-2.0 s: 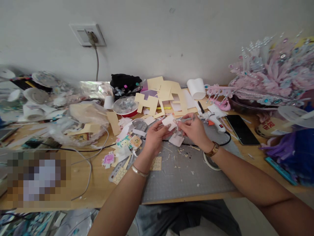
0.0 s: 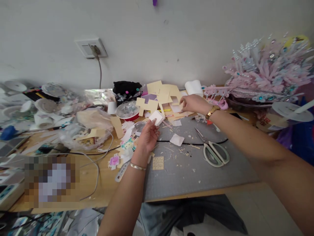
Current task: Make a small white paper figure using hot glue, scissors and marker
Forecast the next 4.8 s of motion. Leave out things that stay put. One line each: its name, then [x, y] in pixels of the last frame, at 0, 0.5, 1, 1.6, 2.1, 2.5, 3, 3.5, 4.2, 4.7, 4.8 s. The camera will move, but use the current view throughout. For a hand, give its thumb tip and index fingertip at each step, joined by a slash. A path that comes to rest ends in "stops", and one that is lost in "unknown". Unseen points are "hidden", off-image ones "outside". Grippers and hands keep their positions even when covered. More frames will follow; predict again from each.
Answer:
small folded white paper piece: [156, 118] [166, 121] [175, 125] [176, 127] [172, 125] [174, 122] [170, 125] [169, 125] [172, 129] [175, 131] [175, 131]
left hand: [157, 120]/[154, 121] [168, 124]/[163, 119] [175, 130]/[171, 123] [176, 128]/[172, 123] [171, 125]/[168, 123] [168, 122]/[168, 123] [166, 124]/[172, 123] [165, 123]/[173, 123] [181, 134]/[178, 131] [183, 136]/[177, 130] [183, 136]/[177, 130]
right hand: [179, 111]/[180, 107] [179, 109]/[178, 105] [173, 127]/[176, 126] [175, 124]/[177, 125] [174, 130]/[174, 125] [175, 123]/[174, 120] [174, 128]/[170, 124] [179, 116]/[179, 119] [183, 113]/[181, 113] [180, 129]/[182, 127] [181, 128]/[183, 127]

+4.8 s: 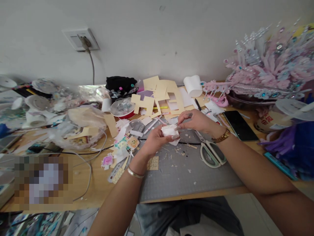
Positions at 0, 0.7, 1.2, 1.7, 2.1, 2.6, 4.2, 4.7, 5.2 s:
small folded white paper piece: [170, 131] [169, 131] [157, 123] [160, 138] [158, 138] stops
left hand: [178, 137]/[173, 129] [177, 137]/[173, 129] [166, 127]/[165, 122] [165, 144]/[159, 139] [161, 142]/[153, 136] [183, 150]/[177, 139] unknown
right hand: [177, 127]/[179, 126] [198, 93]/[204, 96] outside/[297, 59] [218, 135]/[215, 137] [203, 135]/[201, 141] [198, 131]/[184, 141] [191, 138]/[186, 139] [196, 138]/[192, 137] [198, 137]/[194, 136]

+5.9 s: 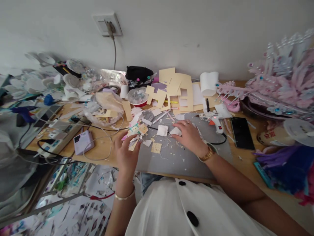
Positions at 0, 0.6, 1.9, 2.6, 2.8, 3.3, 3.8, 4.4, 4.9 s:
small folded white paper piece: [162, 130] [163, 133] [174, 133] [177, 135] [179, 130] [172, 131] [176, 136] [176, 139] [177, 140]
left hand: [140, 139]/[137, 136] [151, 144]/[149, 138] [170, 139]/[168, 136] [143, 132]/[142, 134] [94, 135]/[102, 137] [170, 134]/[169, 131] [176, 140]/[174, 138] [173, 133]/[170, 137] [175, 140]/[174, 140]
right hand: [172, 135]/[171, 128] [164, 137]/[162, 128] [176, 138]/[180, 130] [179, 137]/[182, 130] [182, 134]/[183, 128] [176, 137]/[175, 131] [177, 133]/[178, 136] [178, 134]/[180, 138] [179, 135]/[181, 140]

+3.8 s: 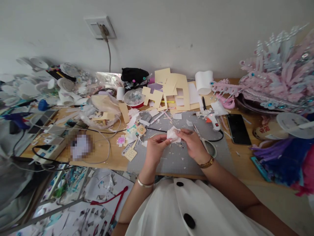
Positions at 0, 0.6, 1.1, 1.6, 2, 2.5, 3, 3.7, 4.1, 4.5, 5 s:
small folded white paper piece: [173, 135] [173, 137] [174, 138] [171, 142] [157, 147] [160, 147] [170, 133] [174, 124] stops
black marker pen: [204, 103] [204, 103] [204, 103] [204, 103] [204, 103] [207, 92] [211, 80] [195, 130] [191, 131] [193, 130] [191, 127]
left hand: [174, 139]/[171, 137] [170, 132]/[167, 136] [173, 139]/[171, 139] [174, 147]/[172, 141] [159, 151]/[159, 145] [162, 152]/[160, 145] [174, 137]/[170, 132] [174, 129]/[175, 122] [173, 124]/[172, 120] [176, 130]/[176, 125] [175, 128]/[176, 125]
right hand: [174, 132]/[175, 135] [175, 133]/[177, 136] [176, 133]/[179, 138] [173, 136]/[174, 141] [209, 131]/[203, 137] unknown

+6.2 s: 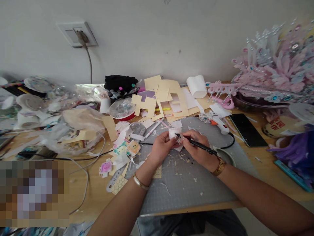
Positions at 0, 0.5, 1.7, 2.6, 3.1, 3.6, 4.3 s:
black marker pen: [197, 144] [197, 144] [197, 144] [196, 145] [198, 143] [200, 138] [199, 139]

